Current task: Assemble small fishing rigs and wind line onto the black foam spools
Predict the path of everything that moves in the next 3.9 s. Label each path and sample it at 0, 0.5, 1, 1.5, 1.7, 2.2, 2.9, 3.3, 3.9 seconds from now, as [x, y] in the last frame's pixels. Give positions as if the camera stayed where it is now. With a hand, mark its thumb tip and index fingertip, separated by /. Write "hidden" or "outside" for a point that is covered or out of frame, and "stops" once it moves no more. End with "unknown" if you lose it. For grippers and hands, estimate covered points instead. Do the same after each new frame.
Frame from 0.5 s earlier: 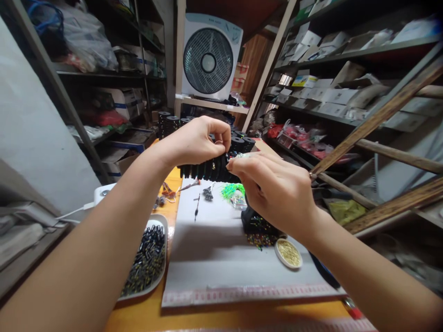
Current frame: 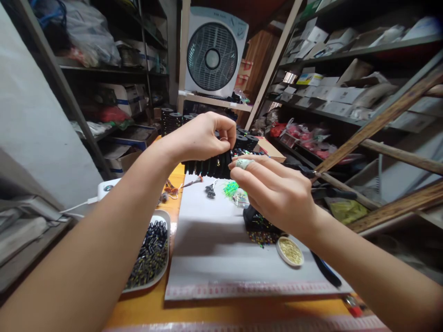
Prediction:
left hand: [224, 145]/[230, 152] [224, 144]/[232, 150] [225, 144]/[232, 139] [230, 138]/[234, 134] [228, 137]/[233, 132] [225, 145]/[226, 142] [223, 145]/[227, 140] [224, 145]/[228, 140] [225, 144]/[232, 139]
right hand: [240, 177]/[233, 182] [261, 206]/[236, 195] [266, 241]/[264, 247] [259, 244]/[253, 245] [257, 244]/[252, 248] [266, 189]/[259, 191] [234, 141]/[230, 144] [232, 145]/[230, 149] [235, 150]/[233, 157]

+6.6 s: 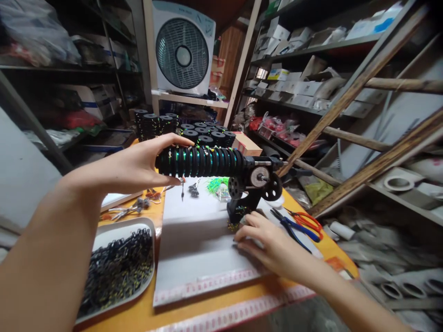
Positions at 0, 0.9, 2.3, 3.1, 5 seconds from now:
row of black foam spools: [201, 162] [194, 160] [192, 162] [200, 162] [187, 160]
left hand: [180, 181]/[194, 148] [180, 180]/[190, 147] [176, 180]/[190, 147] [179, 182]/[181, 146] [175, 182]/[179, 141]
right hand: [242, 237]/[237, 242] [193, 141]/[189, 143] [198, 155]/[190, 161] [239, 229]/[236, 232] [178, 141]/[179, 133]

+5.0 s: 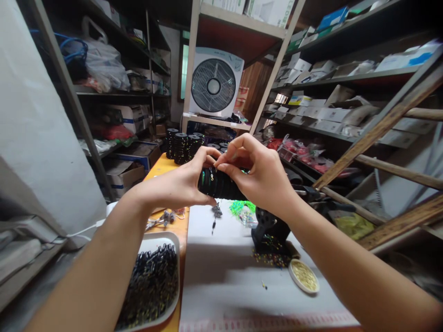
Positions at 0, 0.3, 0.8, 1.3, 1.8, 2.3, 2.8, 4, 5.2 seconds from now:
left hand: [218, 204]/[222, 166] [218, 204]/[216, 173] [218, 204]/[216, 174] [219, 204]/[216, 176] [217, 205]/[217, 174] [218, 205]/[216, 173] [216, 203]/[217, 172] [216, 203]/[212, 173] [215, 203]/[212, 174]
right hand: [224, 166]/[229, 160] [225, 169]/[233, 161] [228, 170]/[231, 165] [232, 171]/[222, 174] [238, 179]/[219, 180] [237, 183]/[217, 183] [252, 236]/[229, 222] [226, 173]/[221, 169] [223, 181]/[222, 190]

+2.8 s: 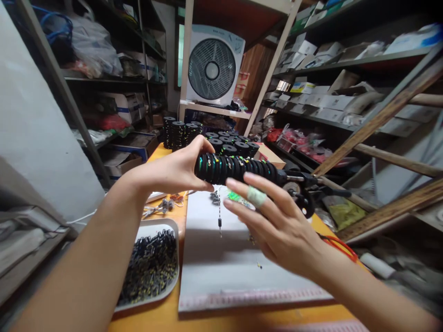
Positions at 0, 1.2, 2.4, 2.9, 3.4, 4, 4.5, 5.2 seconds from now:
row of black foam spools: [234, 171] [227, 170] [224, 170] [224, 171] [227, 170] [232, 172] stops
left hand: [214, 189]/[215, 158] [214, 188]/[210, 159] [213, 188]/[210, 160] [211, 188]/[212, 159] [215, 188]/[213, 156] [207, 121]/[216, 122] [196, 153]/[205, 155] [199, 153]/[200, 154]
right hand: [249, 219]/[227, 206] [224, 157]/[219, 151] [221, 165]/[219, 174] [220, 180]/[204, 186] [241, 190]/[239, 157] [250, 190]/[240, 174] stops

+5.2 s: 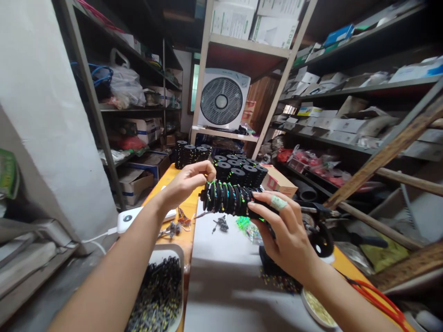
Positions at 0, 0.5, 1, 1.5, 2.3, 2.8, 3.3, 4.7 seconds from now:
row of black foam spools: [240, 200] [241, 200] [245, 202] [245, 202] [231, 199] [228, 198] [227, 199] [239, 202]
left hand: [208, 182]/[209, 183] [206, 179]/[215, 179] [217, 208]/[220, 181] [213, 207]/[217, 180] [211, 204]/[214, 178] [211, 207]/[213, 178] [211, 208]/[212, 179] [203, 196]/[215, 183]
right hand: [260, 219]/[250, 206] [260, 218]/[251, 201] [265, 217]/[253, 195] [280, 298]/[278, 303] [223, 177]/[219, 175] [219, 183]/[217, 181] [218, 186]/[218, 185] [257, 203]/[246, 185]

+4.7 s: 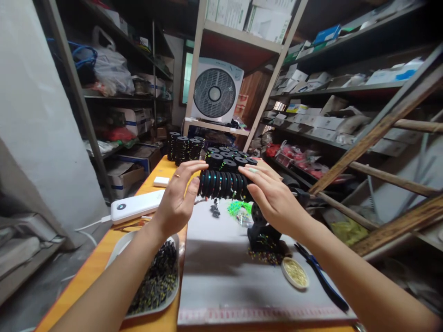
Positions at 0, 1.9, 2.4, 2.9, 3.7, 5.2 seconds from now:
left hand: [199, 180]/[209, 169] [226, 194]/[221, 172] [222, 195]/[221, 175] unknown
right hand: [248, 186]/[238, 172] [253, 255]/[245, 255] [257, 257]/[246, 258] [254, 266]/[250, 274] [239, 172]/[239, 165] [237, 180]/[234, 185]

